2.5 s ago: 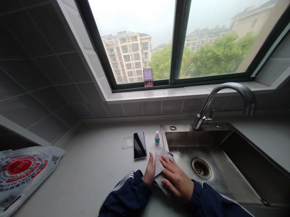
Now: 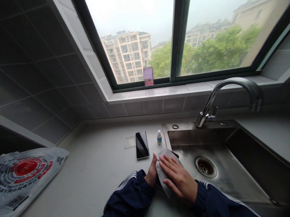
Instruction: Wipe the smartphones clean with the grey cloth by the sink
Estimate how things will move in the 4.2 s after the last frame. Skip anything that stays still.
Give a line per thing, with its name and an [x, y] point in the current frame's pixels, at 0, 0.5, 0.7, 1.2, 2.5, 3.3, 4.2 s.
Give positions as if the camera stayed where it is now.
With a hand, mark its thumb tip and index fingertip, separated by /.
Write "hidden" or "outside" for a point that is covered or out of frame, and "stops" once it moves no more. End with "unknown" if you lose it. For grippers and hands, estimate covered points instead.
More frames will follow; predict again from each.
grey cleaning cloth: [167, 171] [167, 169] [169, 166] [169, 165] [166, 169] [164, 169] [166, 168]
right hand: [165, 180]/[160, 162] [165, 178]/[160, 160] [168, 171]/[164, 154] [168, 174]/[163, 157] [165, 187]/[158, 169] [165, 185]/[158, 166] [166, 182]/[160, 163]

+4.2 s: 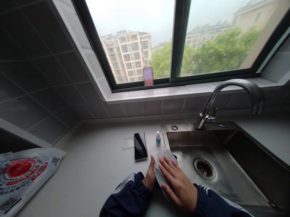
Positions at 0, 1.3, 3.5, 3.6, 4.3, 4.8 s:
lilac smartphone: [164, 172] [161, 168] [156, 166] [157, 165] [160, 165] [163, 169]
left hand: [153, 156]/[169, 157] [149, 153]/[170, 160] [147, 151]/[163, 149] [147, 152]/[164, 150] [149, 155]/[168, 155] [151, 160]/[168, 156]
right hand: [164, 185]/[158, 165] [164, 193]/[155, 177] [169, 178]/[161, 166] [168, 180]/[160, 168] [164, 186]/[156, 173] [165, 180]/[162, 161]

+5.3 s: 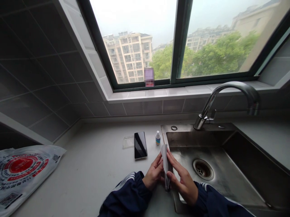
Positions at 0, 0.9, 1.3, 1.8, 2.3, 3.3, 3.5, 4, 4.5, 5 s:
lilac smartphone: [165, 169] [163, 170] [163, 172] [164, 171] [165, 178] [164, 176] [164, 176] [161, 168] [161, 169] [163, 177]
grey cleaning cloth: [165, 164] [176, 169] [168, 156] [163, 170] [167, 164] [167, 162] [167, 164] [159, 179] [159, 174] [166, 166]
left hand: [164, 163]/[163, 150] [161, 163]/[159, 150] [156, 154]/[163, 148] [152, 152]/[170, 159] [157, 156]/[170, 153] [156, 155]/[171, 156] [156, 156]/[169, 156] [149, 151]/[169, 159] [149, 152]/[170, 161] [156, 155]/[169, 154]
right hand: [169, 173]/[167, 154] [175, 160]/[171, 169] [170, 170]/[165, 160] [162, 192]/[155, 170] [166, 176]/[162, 157] [167, 171]/[164, 155] [166, 176]/[162, 158] [163, 206]/[153, 189] [162, 202]/[153, 177] [165, 176]/[163, 157]

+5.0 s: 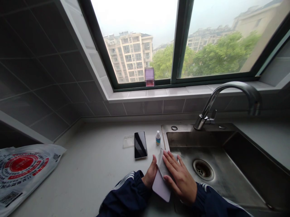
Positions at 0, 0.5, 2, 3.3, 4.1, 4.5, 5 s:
grey cleaning cloth: [166, 166] hidden [166, 165] [163, 175] [166, 171] [167, 172] [169, 167]

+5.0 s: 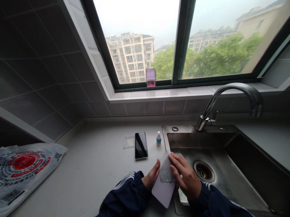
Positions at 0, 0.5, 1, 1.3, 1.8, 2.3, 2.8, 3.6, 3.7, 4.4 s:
lilac smartphone: [165, 182] [164, 178] [161, 172] [161, 172] [162, 172] [162, 172] [162, 172] [163, 175] [163, 176] [164, 182]
grey cleaning cloth: [169, 168] [167, 166] [163, 175] [163, 175] [163, 174] [164, 174] [164, 174] [165, 169] [166, 168] [166, 171]
left hand: [159, 159]/[174, 160] [157, 156]/[171, 158] [153, 152]/[169, 155] [153, 152]/[171, 156] [154, 152]/[171, 154] [154, 152]/[170, 153] [155, 152]/[170, 156] [156, 154]/[169, 154] [156, 155]/[171, 157] [159, 158]/[173, 160]
right hand: [172, 167]/[168, 155] [173, 166]/[168, 156] [169, 177]/[162, 168] [169, 178]/[162, 170] [168, 181]/[163, 179] [167, 180]/[161, 177] [166, 178]/[160, 169] [168, 173]/[162, 160] [168, 172]/[163, 159] [167, 174]/[162, 159]

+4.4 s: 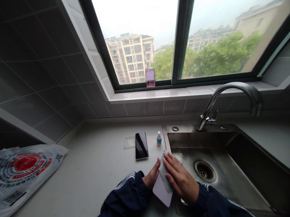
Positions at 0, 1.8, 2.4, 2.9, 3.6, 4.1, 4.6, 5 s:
lilac smartphone: [165, 181] [160, 168] [161, 168] [162, 170] [163, 172] [166, 175] [167, 182] [167, 180]
grey cleaning cloth: [167, 171] [160, 176] [160, 174] [162, 175] [163, 175] [166, 175] [167, 174] [168, 170]
left hand: [160, 158]/[174, 160] [149, 151]/[166, 152] [150, 151]/[165, 158] [151, 153]/[166, 163] [154, 156]/[169, 162] [154, 157]/[169, 158] [159, 162]/[170, 158] [163, 164]/[171, 157]
right hand: [169, 174]/[163, 159] [162, 192]/[155, 183] [163, 189]/[155, 178] [163, 189]/[155, 176] [163, 186]/[158, 175] [165, 180]/[159, 164] [167, 174]/[162, 161] [168, 169]/[167, 154]

